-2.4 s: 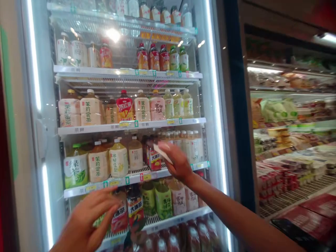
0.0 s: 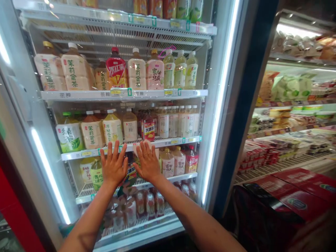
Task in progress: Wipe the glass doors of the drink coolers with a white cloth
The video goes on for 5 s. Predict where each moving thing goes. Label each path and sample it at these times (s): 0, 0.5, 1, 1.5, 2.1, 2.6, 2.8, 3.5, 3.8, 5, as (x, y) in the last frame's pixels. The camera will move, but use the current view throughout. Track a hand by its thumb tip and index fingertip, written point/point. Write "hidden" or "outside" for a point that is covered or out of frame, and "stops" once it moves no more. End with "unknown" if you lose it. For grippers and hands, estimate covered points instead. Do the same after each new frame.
white cloth: (139, 148) (134, 158) (138, 152) (145, 160) (180, 148) (181, 148) (148, 168) (174, 156) (149, 165) (98, 88)
left hand: (128, 158)/(127, 145) (128, 158)/(127, 146) (127, 158)/(126, 146) (127, 159)/(126, 146) (127, 158)/(127, 146) (132, 169)/(132, 158) (132, 169)/(132, 158) (133, 169)/(132, 158) (134, 170)/(132, 159) (96, 149)/(88, 135)
right hand: (134, 168)/(137, 150) (132, 167)/(132, 151) (127, 168)/(132, 149) (132, 174)/(134, 156) (163, 160)/(174, 145) (165, 156)/(178, 142) (142, 184)/(145, 163) (159, 167)/(169, 153) (142, 181)/(145, 160) (93, 127)/(84, 96)

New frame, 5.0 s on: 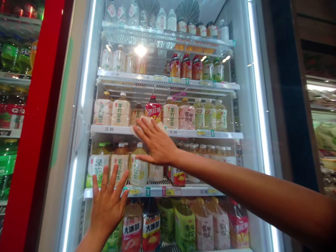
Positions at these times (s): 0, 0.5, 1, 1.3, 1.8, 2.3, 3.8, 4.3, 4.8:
white cloth: (147, 126) (175, 138) (208, 145) (263, 133) (236, 129) (205, 136) (191, 211) (193, 240) (199, 250)
left hand: (129, 189)/(128, 171) (132, 192)/(130, 173) (187, 185)/(191, 164) (213, 167)/(224, 148) (213, 145)/(218, 128) (196, 148)/(200, 131) (168, 237)/(171, 218) outside/(172, 238) outside/(171, 240)
right hand: (134, 164)/(132, 131) (164, 166)/(162, 136) (205, 166)/(210, 137) (236, 146)/(255, 126) (224, 145)/(236, 120) (202, 152)/(203, 123) (179, 234)/(184, 211) outside/(179, 233) outside/(188, 237)

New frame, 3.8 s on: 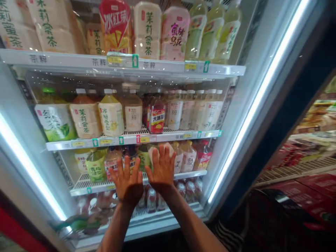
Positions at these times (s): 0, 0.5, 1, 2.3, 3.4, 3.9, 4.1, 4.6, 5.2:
white cloth: (160, 153) (160, 171) (162, 177) (198, 166) (140, 168) (130, 160) (131, 159) (128, 148) (129, 146)
left hand: (138, 172)/(138, 160) (138, 184)/(141, 172) (139, 185)/(140, 173) (139, 185)/(140, 174) (133, 202)/(131, 184) (146, 168)/(149, 155) (140, 168)/(152, 158) (138, 165)/(149, 153) (139, 163)/(152, 150)
right hand: (148, 169)/(153, 154) (147, 183)/(148, 168) (150, 186)/(153, 171) (183, 175)/(198, 159) (139, 184)/(139, 171) (160, 168)/(163, 155) (158, 170)/(162, 157) stops

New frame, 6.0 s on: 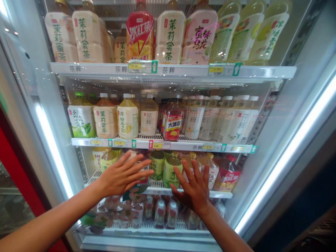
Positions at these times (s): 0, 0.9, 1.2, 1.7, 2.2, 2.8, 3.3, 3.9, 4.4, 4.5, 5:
white cloth: (132, 158) (132, 181) (136, 184) (141, 187) (141, 193) (135, 163) (127, 155) (136, 162) (120, 145) (125, 145) (144, 164)
left hand: (140, 182)/(153, 173) (136, 196)/(148, 189) (140, 201)/(153, 194) (145, 213)/(152, 204) (143, 199)/(157, 198) (136, 178)/(139, 178) (143, 178)/(147, 159) (146, 182)/(154, 164) (140, 167)/(134, 138) (145, 170)/(139, 139) (152, 188)/(163, 165)

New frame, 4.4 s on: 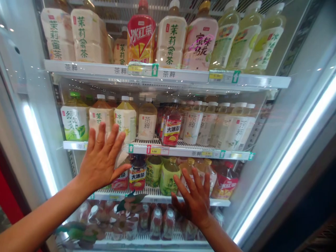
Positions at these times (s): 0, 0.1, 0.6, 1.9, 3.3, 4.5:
white cloth: (117, 150) (121, 151) (141, 171) (117, 168) (128, 154) (206, 234)
left hand: (137, 175)/(132, 144) (143, 178)/(137, 145) (149, 198)/(161, 173) (127, 189)/(130, 164) (143, 182)/(145, 151) outside/(210, 196)

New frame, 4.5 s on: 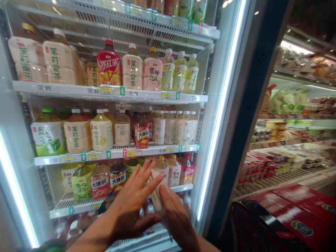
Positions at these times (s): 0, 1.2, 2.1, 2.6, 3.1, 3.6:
white cloth: (156, 196) (104, 142) (99, 113) (124, 155) (122, 182) (120, 186)
left hand: (158, 216)/(159, 173) (88, 142)/(81, 121) (86, 153)/(78, 135) (101, 185)/(92, 173) (102, 196)/(98, 185) (100, 196)/(105, 187)

